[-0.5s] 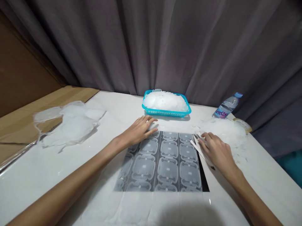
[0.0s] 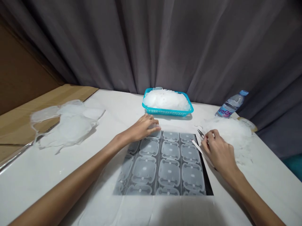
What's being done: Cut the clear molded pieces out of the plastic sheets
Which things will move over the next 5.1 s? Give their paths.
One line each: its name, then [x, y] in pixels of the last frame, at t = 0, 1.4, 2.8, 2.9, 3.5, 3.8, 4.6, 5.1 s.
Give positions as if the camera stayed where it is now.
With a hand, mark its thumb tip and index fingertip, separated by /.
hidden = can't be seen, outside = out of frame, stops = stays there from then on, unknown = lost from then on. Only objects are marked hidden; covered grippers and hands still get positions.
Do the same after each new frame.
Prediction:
pink thread snips: [202, 135] [190, 109] [183, 105] [179, 107] [178, 106] [180, 107] [174, 111] [171, 116]
left hand: [161, 128]/[158, 128] [161, 124]/[162, 126] [154, 122]/[158, 126] [154, 121]/[158, 127] [154, 121]/[159, 126] [155, 120]/[160, 124] [155, 119]/[161, 121] [154, 118]/[163, 119]
right hand: [206, 137]/[206, 139] [185, 103]/[190, 110] [179, 101]/[178, 108] [178, 102]/[177, 109] [172, 105]/[172, 111] [175, 105]/[174, 110] [169, 108]/[170, 113] [167, 110]/[167, 115]

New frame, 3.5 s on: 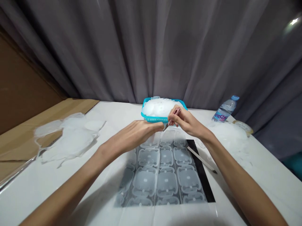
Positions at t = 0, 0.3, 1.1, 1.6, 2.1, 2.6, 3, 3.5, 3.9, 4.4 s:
pink thread snips: [171, 119] [173, 120] [168, 123] [166, 126] [165, 128] [164, 129] [163, 130] [163, 130] [163, 132] [165, 130]
left hand: [154, 130]/[158, 135] [154, 129]/[159, 132] [155, 128]/[161, 130] [154, 127]/[162, 128] [154, 126]/[161, 127] [154, 125]/[159, 127] [153, 125]/[158, 126] [152, 125]/[157, 126] [160, 135]/[156, 133] [159, 133]/[158, 131]
right hand: [169, 115]/[170, 120] [172, 115]/[171, 119] [167, 118]/[168, 122] [165, 120]/[166, 124] [165, 121]/[166, 126] [163, 122]/[166, 127] [162, 124]/[164, 128] [161, 125]/[163, 129] [160, 127]/[162, 131] [164, 123]/[165, 128]

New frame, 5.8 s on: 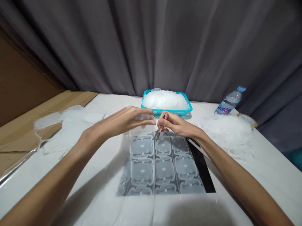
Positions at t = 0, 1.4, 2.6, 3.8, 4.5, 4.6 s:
pink thread snips: [160, 127] [159, 130] [157, 133] [155, 137] stops
left hand: [157, 123]/[154, 123] [155, 123]/[151, 123] [153, 122]/[148, 123] [149, 121]/[146, 121] [148, 120]/[143, 122] [149, 120]/[142, 122]
right hand: [159, 119]/[160, 124] [153, 127]/[157, 131] [150, 133]/[157, 137] [148, 137]/[154, 140] [149, 136]/[155, 139] [150, 135]/[156, 139]

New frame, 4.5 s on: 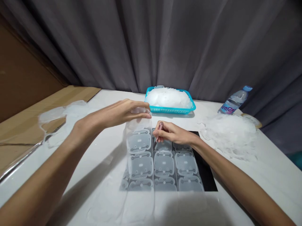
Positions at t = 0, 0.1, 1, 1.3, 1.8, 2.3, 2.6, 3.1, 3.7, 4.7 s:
clear molded plastic sheet: [153, 163] [154, 163] [153, 163] [153, 164] [154, 168] [152, 169] [149, 170] [149, 170] [149, 171] [147, 173]
pink thread snips: [158, 134] [159, 135] [158, 137] [157, 140] [157, 141] [155, 144] [154, 146] [154, 148] [151, 152] [151, 156]
left hand: [152, 117]/[146, 119] [152, 117]/[146, 119] [151, 115]/[145, 116] [149, 116]/[145, 117] [154, 136]/[156, 123] [143, 165]/[151, 140] [138, 164]/[148, 144] [136, 164]/[149, 146] stops
right hand: [152, 133]/[158, 136] [153, 132]/[158, 136] [151, 136]/[157, 139] [150, 140]/[155, 143] [149, 141]/[156, 144] [148, 145]/[155, 146] [147, 146]/[153, 148] [147, 146]/[152, 149] [142, 154]/[151, 155] [141, 157]/[151, 160]

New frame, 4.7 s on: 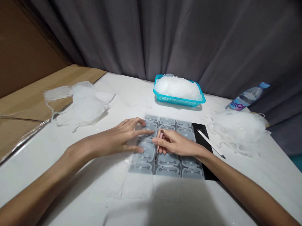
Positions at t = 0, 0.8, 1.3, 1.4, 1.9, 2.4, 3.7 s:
pink thread snips: [159, 142] [160, 146] [160, 148] [160, 149] [156, 162] [157, 152] [156, 149]
left hand: [143, 149]/[155, 133] [150, 171]/[159, 150] [149, 170]/[157, 151] [150, 169]/[157, 151] [151, 163]/[153, 155] [151, 147]/[152, 145] [147, 168]/[158, 153]
right hand: [151, 142]/[159, 145] [154, 144]/[158, 149] [154, 146]/[158, 152] [153, 148]/[157, 153] [149, 161]/[154, 163] [150, 145]/[155, 151] [152, 142]/[158, 150]

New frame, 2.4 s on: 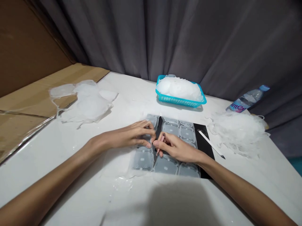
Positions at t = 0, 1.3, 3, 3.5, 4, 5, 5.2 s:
clear molded plastic sheet: [159, 151] [159, 153] [174, 147] [170, 141] [146, 131] [177, 142] [183, 143]
pink thread snips: [159, 149] [159, 147] [191, 153] [189, 153] stops
left hand: [152, 145]/[154, 143] [149, 164]/[160, 150] [157, 125]/[152, 124] unknown
right hand: [153, 143]/[157, 149] [154, 140]/[159, 147] [178, 168]/[186, 156] [153, 140]/[150, 142] [150, 170]/[164, 163] [179, 99]/[182, 103] [173, 100]/[175, 102]

